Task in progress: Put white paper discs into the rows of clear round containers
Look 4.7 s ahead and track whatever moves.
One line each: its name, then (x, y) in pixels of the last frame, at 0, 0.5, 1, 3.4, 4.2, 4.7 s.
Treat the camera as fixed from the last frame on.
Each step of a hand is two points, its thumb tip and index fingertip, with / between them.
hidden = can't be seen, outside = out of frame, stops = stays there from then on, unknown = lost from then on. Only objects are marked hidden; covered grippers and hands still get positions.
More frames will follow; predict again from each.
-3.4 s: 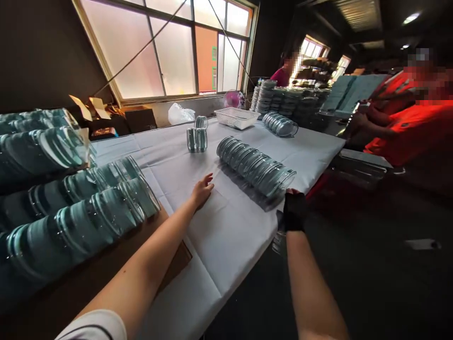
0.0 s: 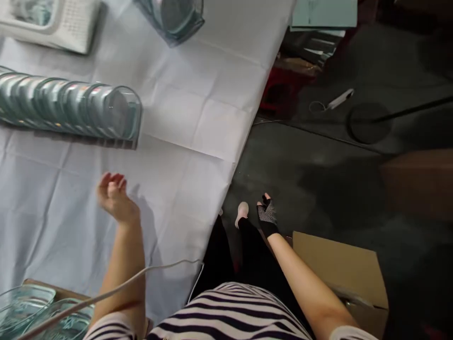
clear round container with white insert: hidden (234, 178) (235, 178) (392, 294) (177, 272) (139, 209)
clear round container with white insert: hidden (225, 139) (225, 139) hidden (242, 209) (189, 190)
left hand: (118, 185)/(114, 176) (244, 188)/(234, 179) (231, 175)/(228, 176) (361, 271)/(374, 268) (197, 246)/(178, 219) (141, 204)/(129, 189)

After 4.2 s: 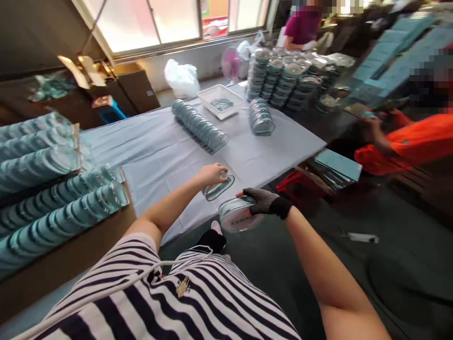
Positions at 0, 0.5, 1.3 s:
clear round container with white insert: (218, 185) (205, 170) (210, 170)
clear round container with white insert: (239, 214) (213, 192) (236, 195)
left hand: (230, 183)/(228, 174) (206, 170)/(203, 163) (210, 168)/(209, 169)
right hand: (247, 215)/(236, 197) (219, 181)/(215, 176) (229, 171)/(232, 173)

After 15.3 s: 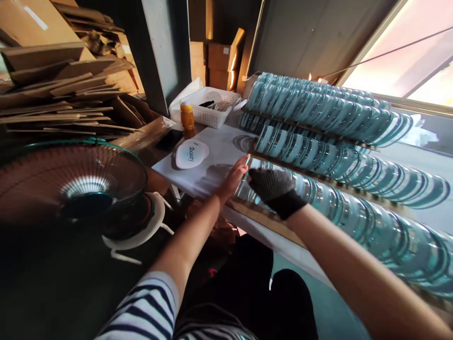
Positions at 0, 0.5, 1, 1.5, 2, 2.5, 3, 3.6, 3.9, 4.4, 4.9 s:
left hand: (246, 166)/(250, 156) (265, 172)/(268, 157) (272, 179)/(275, 168) (270, 173)/(273, 166) (291, 184)/(296, 172) (290, 186)/(293, 175) (287, 183)/(290, 174) (311, 207)/(315, 189) (311, 206)/(316, 187) (306, 204)/(310, 186) (335, 218)/(341, 196)
right hand: (250, 177)/(251, 177) (280, 169)/(280, 170) (275, 168)/(270, 168) (273, 181)/(272, 181) (303, 174)/(301, 177) (289, 173)/(287, 171) (281, 225)/(274, 222) (317, 182)/(309, 184) (315, 182)/(307, 180) (301, 235)/(298, 231) (350, 192)/(348, 198)

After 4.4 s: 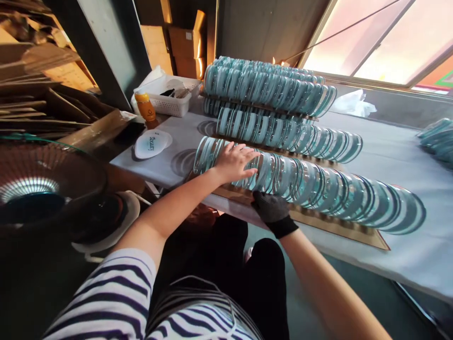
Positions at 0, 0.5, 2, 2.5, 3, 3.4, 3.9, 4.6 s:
long row of clear round containers: (301, 183) (301, 183) (276, 178) (264, 170) stops
left hand: (255, 170)/(258, 154) (276, 177)/(280, 159) (186, 162)/(186, 156) (221, 151)/(222, 130) (274, 172)/(272, 153) stops
right hand: (256, 198)/(256, 196) (290, 155)/(291, 161) (380, 228)/(380, 231) (340, 175)/(336, 170) (276, 158)/(273, 159) (280, 160)/(281, 161) (276, 187)/(277, 182) (279, 179)/(283, 184)

